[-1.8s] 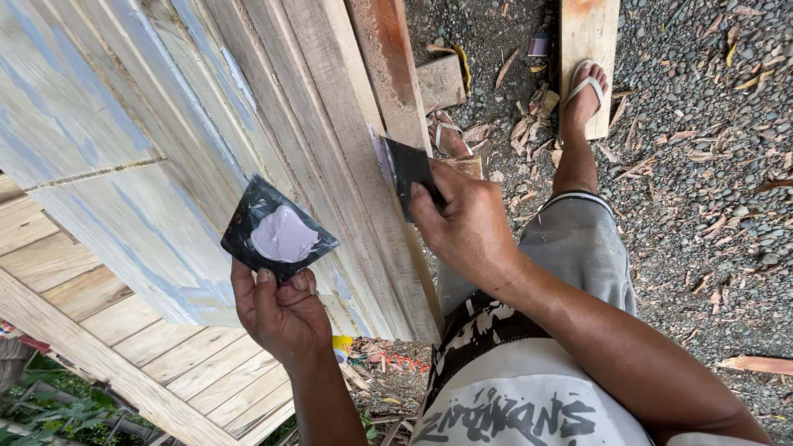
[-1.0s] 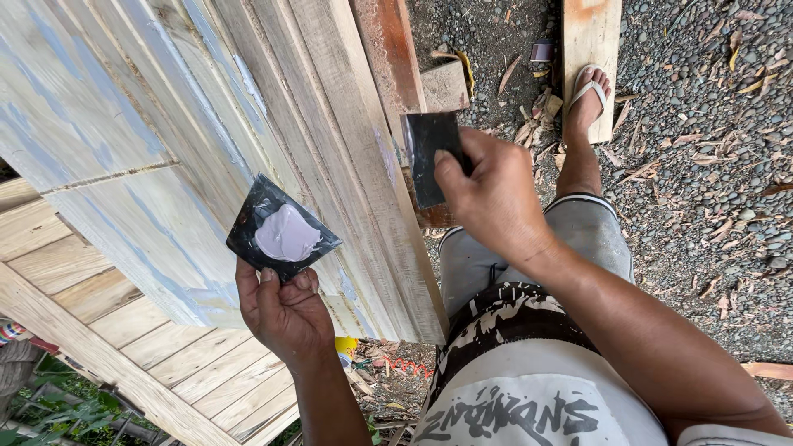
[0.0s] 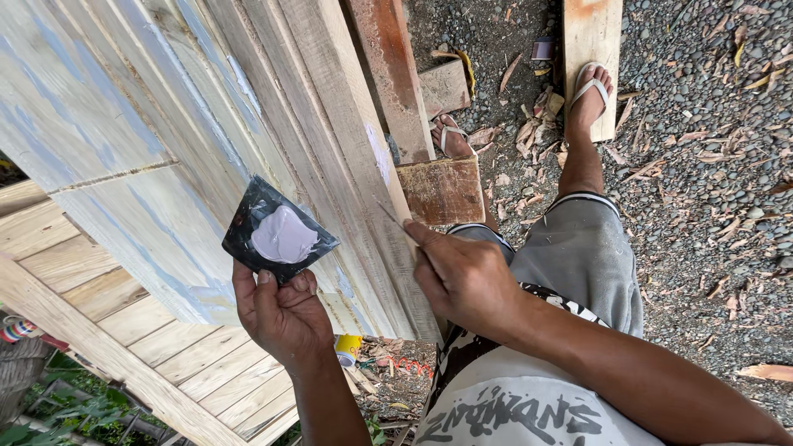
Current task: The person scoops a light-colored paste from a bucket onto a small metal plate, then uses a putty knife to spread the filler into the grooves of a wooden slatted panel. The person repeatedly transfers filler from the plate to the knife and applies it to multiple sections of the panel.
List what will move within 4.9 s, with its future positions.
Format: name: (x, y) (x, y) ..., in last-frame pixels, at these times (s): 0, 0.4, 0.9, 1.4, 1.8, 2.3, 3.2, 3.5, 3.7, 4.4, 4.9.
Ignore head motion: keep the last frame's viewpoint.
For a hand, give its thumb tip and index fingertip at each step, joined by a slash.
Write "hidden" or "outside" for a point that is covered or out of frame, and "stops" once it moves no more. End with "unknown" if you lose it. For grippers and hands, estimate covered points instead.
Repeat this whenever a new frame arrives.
square metal plate with lilac filler: (278, 232) (277, 237) (279, 249) (279, 245) (482, 273) (517, 122) hidden hidden hidden hidden hidden
dark flat putty scraper blade: (399, 219) (410, 172) (408, 200) (424, 227) (776, 311) hidden hidden hidden hidden hidden hidden
left hand: (266, 274)/(245, 243) (267, 277)/(245, 247) (267, 285)/(249, 253) (268, 288)/(249, 257) (448, 321)/(437, 276) (472, 186)/(455, 138) unknown
right hand: (426, 259)/(414, 221) (422, 206)/(417, 171) (421, 231)/(418, 190) (458, 257)/(442, 220) outside unknown

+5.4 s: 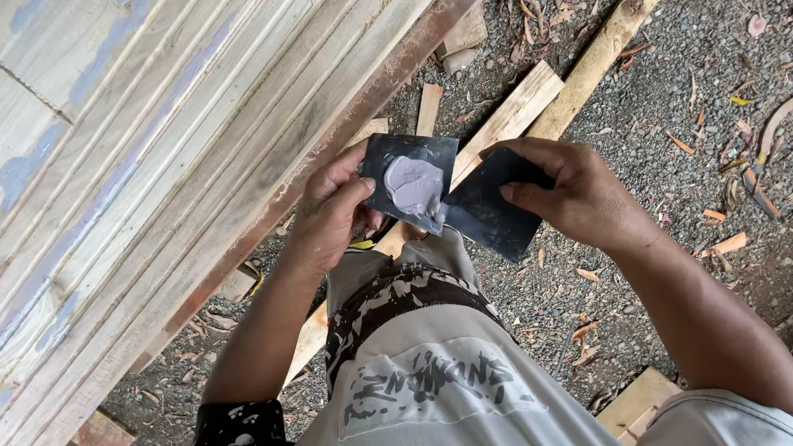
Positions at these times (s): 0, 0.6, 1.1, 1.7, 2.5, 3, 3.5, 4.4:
square metal plate with lilac filler: (409, 180) (419, 151) (360, 152) (260, 121) outside (353, 40) (235, 113) (242, 116)
dark flat putty scraper blade: (497, 203) (472, 154) (400, 144) (280, 104) outside outside outside outside
left hand: (371, 183)/(377, 141) (384, 162)/(392, 121) (329, 165)/(333, 127) (238, 139)/(243, 111) (362, 9)/outside (339, 70)/(323, 52) (228, 139)/(206, 125) (233, 143)/(210, 129)
right hand: (511, 190)/(494, 156) (513, 159)/(486, 162) (435, 138)/(413, 142) (292, 94)/(277, 89) outside outside outside outside

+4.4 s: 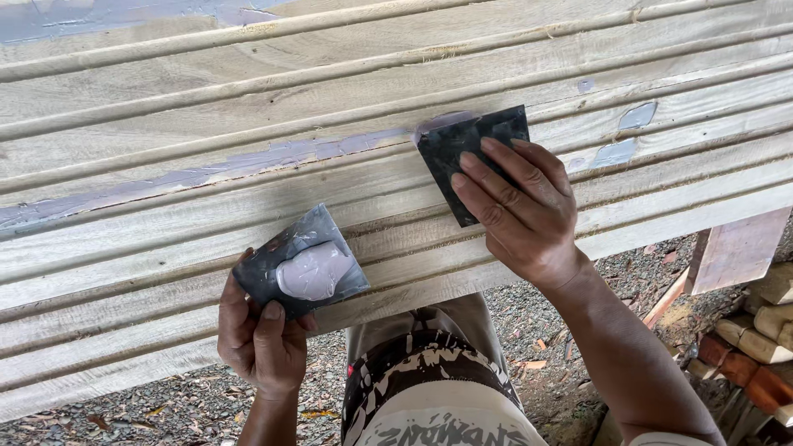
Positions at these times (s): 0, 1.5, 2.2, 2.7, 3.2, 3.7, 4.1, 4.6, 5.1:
square metal plate with lilac filler: (304, 265) (296, 269) (310, 258) (407, 242) (405, 243) (405, 238) (410, 239) (692, 304) outside
dark flat putty scraper blade: (476, 159) (516, 139) (682, 201) (587, 130) (594, 125) (621, 129) (778, 135) outside outside
left hand: (271, 307)/(244, 260) (268, 307)/(242, 258) (280, 301)/(257, 253) (383, 282)/(354, 239) (380, 283)/(351, 238) (380, 277)/(356, 234) (388, 279)/(367, 235) (657, 329)/(667, 283) (779, 286)/outside
right hand: (471, 186)/(450, 181) (521, 174)/(502, 167) (698, 236)/(728, 222) (591, 158)/(566, 145) (587, 153)/(563, 142) (627, 149)/(595, 142) (775, 180)/(778, 172) outside outside

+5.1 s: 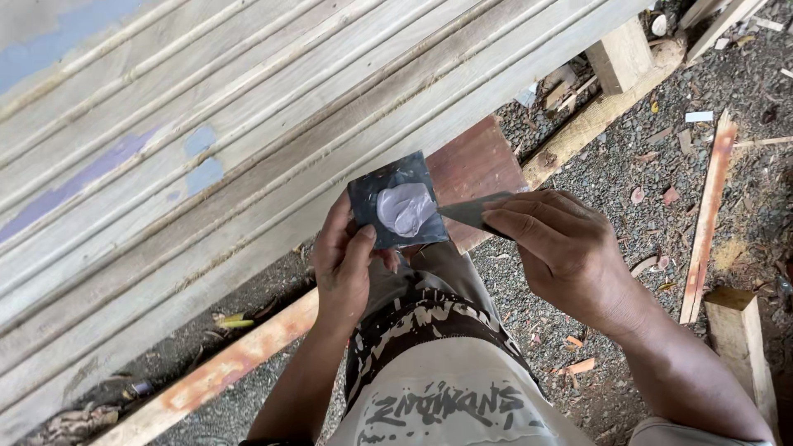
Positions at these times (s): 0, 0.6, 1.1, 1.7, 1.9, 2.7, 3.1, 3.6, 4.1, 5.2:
square metal plate with lilac filler: (398, 204) (472, 103) (528, 75) (468, 71) (436, 84) (434, 84) (434, 84) (432, 92) (432, 76) (592, 65)
dark flat putty scraper blade: (483, 213) (546, 91) (593, 70) outside outside outside outside (514, 12) outside (661, 76)
left hand: (368, 229)/(359, 179) (439, 127)/(442, 77) (495, 107)/(487, 57) (446, 106)/(428, 55) (424, 120)/(399, 77) (420, 120)/(394, 78) (420, 118)/(395, 77) (418, 127)/(392, 84) (421, 108)/(395, 71) (566, 98)/(552, 62)
right hand: (520, 221)/(493, 216) (584, 96)/(563, 87) (636, 63)/(606, 71) outside outside outside/(540, 4) (542, 17)/(523, 19) (520, 33)/(503, 33) (621, 6)/outside (683, 109)/(675, 82)

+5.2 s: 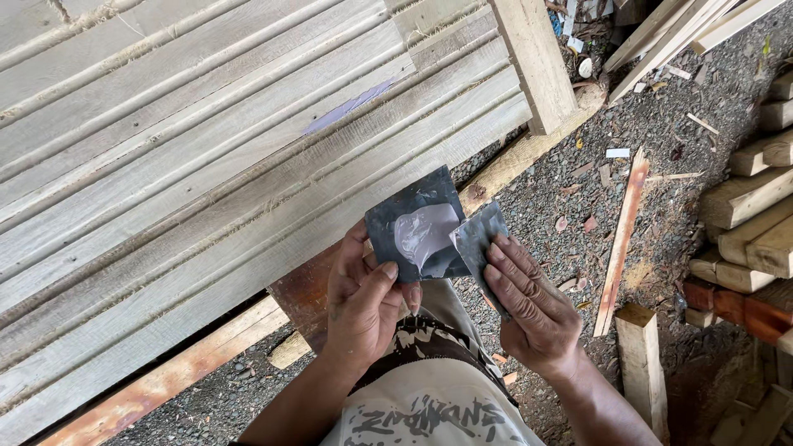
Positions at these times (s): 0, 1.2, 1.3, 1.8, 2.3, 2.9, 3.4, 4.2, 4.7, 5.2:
square metal plate with lilac filler: (420, 228) (384, 212) (385, 205) (345, 176) (347, 179) (348, 182) (349, 182) (344, 184) (342, 181) (343, 174)
dark flat putty scraper blade: (483, 251) (473, 213) (473, 214) (449, 54) (452, 55) (460, 59) (481, 53) (496, 38) (478, 41) (448, 61)
left hand: (390, 266)/(384, 217) (359, 246)/(341, 188) (359, 240)/(340, 181) (328, 213)/(303, 166) (331, 211)/(303, 173) (330, 214)/(300, 175) (329, 214)/(299, 173) (325, 212)/(295, 173) (326, 210)/(293, 171) (324, 207)/(295, 163)
right hand: (505, 283)/(487, 271) (493, 207)/(479, 199) (494, 208)/(481, 200) (476, 63)/(453, 67) (460, 73)/(437, 78) (465, 75)/(447, 84) (485, 70)/(464, 77) (503, 60)/(483, 62) (485, 64)/(467, 66) (451, 78)/(429, 78)

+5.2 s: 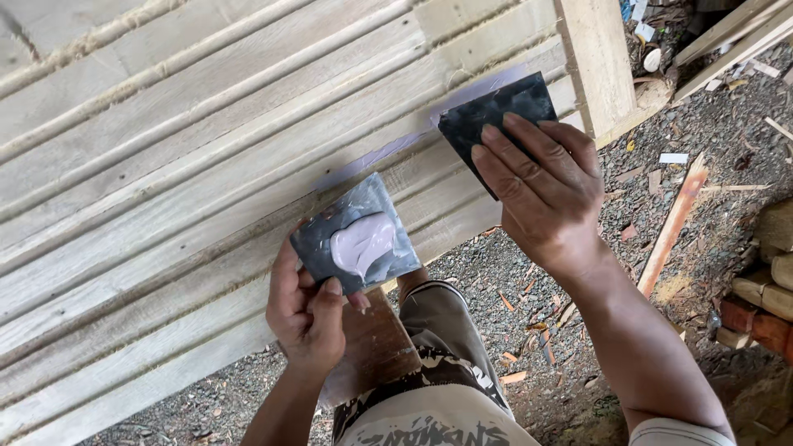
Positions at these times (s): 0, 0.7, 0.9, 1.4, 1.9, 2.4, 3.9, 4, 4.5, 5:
square metal plate with lilac filler: (357, 238) (258, 306) (259, 306) (250, 312) (259, 299) (275, 292) (268, 278) stops
dark flat putty scraper blade: (498, 128) (376, 180) (366, 189) (374, 196) (391, 195) (354, 303) (389, 183) (389, 178) (387, 174) (374, 179)
left hand: (332, 277)/(302, 225) (241, 355)/(199, 312) (241, 355)/(197, 314) (233, 356)/(190, 315) (241, 343)/(202, 296) (258, 335)/(215, 285) (255, 326)/(213, 278) stops
right hand: (498, 148)/(470, 146) (393, 208)/(360, 208) (372, 219)/(347, 219) (378, 217)/(354, 220) (405, 226)/(376, 229) (370, 322)/(343, 325) (387, 211)/(366, 212) (392, 210)/(370, 207) (392, 205)/(371, 208) (382, 207)/(361, 212)

